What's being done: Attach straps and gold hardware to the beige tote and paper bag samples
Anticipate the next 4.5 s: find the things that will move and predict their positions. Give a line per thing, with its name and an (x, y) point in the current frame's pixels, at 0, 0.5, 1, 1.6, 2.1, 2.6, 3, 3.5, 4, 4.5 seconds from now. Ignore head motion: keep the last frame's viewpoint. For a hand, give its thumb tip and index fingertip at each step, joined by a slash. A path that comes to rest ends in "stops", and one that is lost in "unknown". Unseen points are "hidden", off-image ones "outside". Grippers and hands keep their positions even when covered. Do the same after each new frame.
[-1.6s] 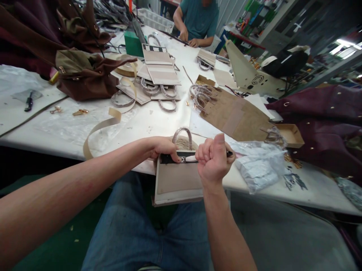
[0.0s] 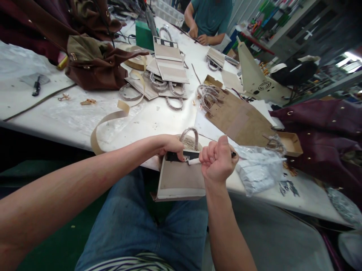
white hand tool with black end: (207, 159) (217, 164) (206, 162) (203, 155) (211, 166) (195, 148) (199, 164) (198, 167) (206, 157) (197, 154)
right hand: (225, 134)/(218, 159) (240, 138)/(227, 163) (227, 139)/(216, 163) (217, 127)/(212, 153) (227, 144)/(216, 166) (201, 116)/(205, 134) (218, 141)/(208, 166) (219, 151)/(207, 173) (226, 126)/(217, 153) (207, 125)/(205, 151)

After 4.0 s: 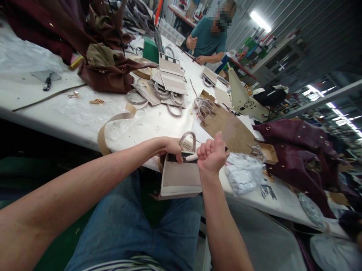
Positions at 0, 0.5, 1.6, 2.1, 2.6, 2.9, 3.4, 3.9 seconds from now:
beige bag panel with black strip and handle: (181, 175) (179, 173) (183, 172) (181, 170) (185, 173) (182, 172) (185, 174) (186, 165)
white hand tool with black end: (204, 154) (196, 151) (212, 160) (210, 158) (209, 159) (210, 160) (229, 157) (222, 152)
left hand: (182, 163)/(184, 158) (180, 163)/(183, 157) (188, 160)/(185, 158) (173, 149)/(175, 147) (190, 159)/(196, 150) (199, 168)/(199, 152) (200, 164)/(199, 150) (196, 165)/(198, 154)
right hand: (220, 130)/(212, 152) (206, 128)/(203, 150) (200, 159)/(199, 154) (199, 159)/(199, 154) (199, 158)/(199, 153) (199, 158)/(199, 153) (212, 149)/(213, 148) (211, 149)/(215, 147)

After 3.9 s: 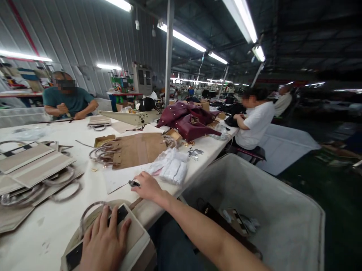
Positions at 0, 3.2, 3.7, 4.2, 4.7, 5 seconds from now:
beige bag panel with black strip and handle: (113, 242) (107, 255) (106, 254) (112, 252) (105, 264) (110, 262)
white hand tool with black end: (136, 184) (142, 189) stops
small metal plate: hidden (203, 149) (200, 148) (171, 170) (121, 226) (106, 245)
left hand: (124, 226)/(122, 210) (129, 224)/(125, 210) (126, 224)/(123, 212) (123, 228)/(119, 218) (61, 268)/(56, 258) (68, 267)/(70, 257)
right hand: (132, 188)/(134, 182) (201, 150)/(202, 152) (200, 146)/(202, 148) (170, 173)/(173, 172) (111, 237)/(114, 232) (100, 250)/(107, 238)

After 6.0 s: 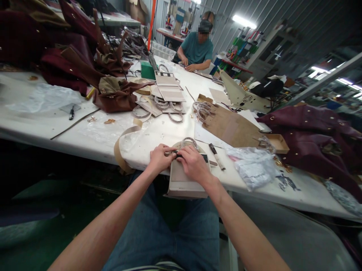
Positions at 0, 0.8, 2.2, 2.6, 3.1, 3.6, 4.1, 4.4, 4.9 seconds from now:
left hand: (174, 154)/(176, 149) (174, 154)/(176, 150) (174, 154)/(176, 150) (174, 154)/(176, 150) (176, 152)/(177, 147) (204, 161)/(203, 151) (199, 156)/(203, 154) stops
right hand: (180, 158)/(175, 156) (181, 154)/(177, 150) (191, 165)/(190, 168) (212, 160)/(204, 159) (208, 161)/(204, 158) (210, 162)/(205, 158) (207, 157)/(207, 159) (208, 156)/(207, 159) (209, 163)/(205, 158)

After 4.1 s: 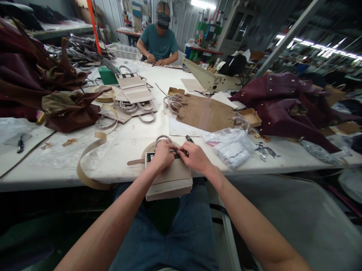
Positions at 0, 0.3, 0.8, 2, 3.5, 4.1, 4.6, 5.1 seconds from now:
white hand tool with black end: (190, 140) (190, 140) (190, 140) (190, 140) (201, 144) (180, 144) (177, 148) (177, 149)
right hand: (180, 152)/(180, 154) (180, 151)/(180, 155) (182, 159)/(177, 155) (179, 154)/(178, 152) (202, 121)/(205, 137) (184, 125)/(188, 142) (178, 128)/(185, 146) (179, 131)/(184, 148)

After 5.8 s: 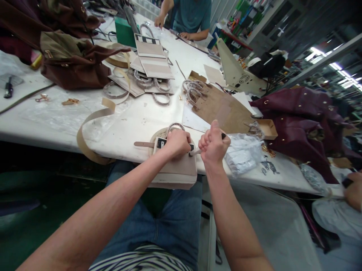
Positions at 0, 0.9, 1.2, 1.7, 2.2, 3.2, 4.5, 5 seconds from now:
beige bag panel with black strip and handle: (175, 162) (174, 162) (174, 163) (174, 162) (173, 164) (174, 162) (168, 163) (169, 163)
white hand tool with black end: (206, 146) (203, 144) (208, 133) (200, 137) (204, 145) (201, 140) (168, 136) (167, 135)
left hand: (187, 147)/(190, 145) (186, 147)/(190, 145) (187, 149)/(190, 145) (186, 147)/(190, 144) (187, 147)/(191, 145) (161, 143)/(163, 138) (158, 147)/(161, 142) (159, 147)/(161, 141)
right hand: (220, 118)/(213, 141) (204, 122)/(201, 142) (214, 101)/(213, 124) (200, 113)/(199, 134) (211, 123)/(205, 143) (214, 115)/(204, 140) (173, 107)/(172, 134) (167, 101)/(172, 119)

